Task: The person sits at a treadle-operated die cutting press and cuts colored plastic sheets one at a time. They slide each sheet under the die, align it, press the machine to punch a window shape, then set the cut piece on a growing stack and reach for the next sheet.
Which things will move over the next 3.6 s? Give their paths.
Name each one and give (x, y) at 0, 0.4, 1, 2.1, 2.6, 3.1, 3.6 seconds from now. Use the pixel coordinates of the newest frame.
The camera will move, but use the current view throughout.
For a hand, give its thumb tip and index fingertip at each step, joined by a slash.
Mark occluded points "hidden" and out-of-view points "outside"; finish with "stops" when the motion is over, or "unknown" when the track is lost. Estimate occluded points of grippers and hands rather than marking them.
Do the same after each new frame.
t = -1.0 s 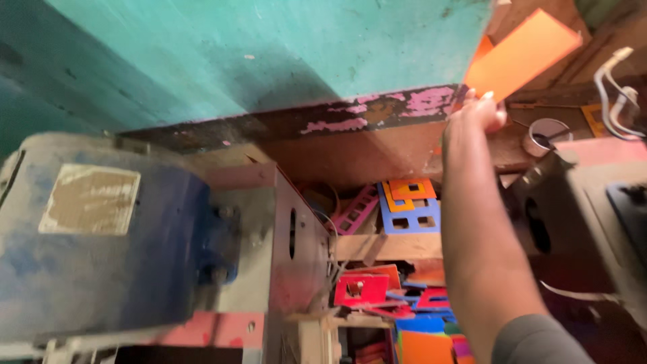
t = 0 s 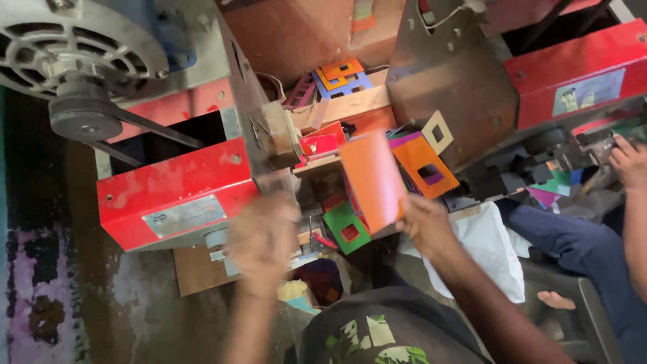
plain orange plastic sheet: (372, 182) (361, 220) (354, 216) (356, 225) (351, 249) (343, 207) (371, 27)
orange sheet with window cutout: (424, 166) (424, 166) (420, 169) (371, 221) (419, 164) (427, 161) (427, 161)
left hand: (291, 204)/(290, 212) (349, 215)/(357, 208) (329, 209)/(344, 202) (334, 223)/(350, 209) (331, 241)/(342, 232) (327, 217)/(338, 207) (247, 146)/(239, 135)
right hand: (407, 200)/(397, 199) (412, 215)/(424, 200) (419, 199)/(445, 177) (384, 262)/(413, 219) (417, 195)/(446, 166) (386, 236)/(377, 228) (378, 65)/(374, 58)

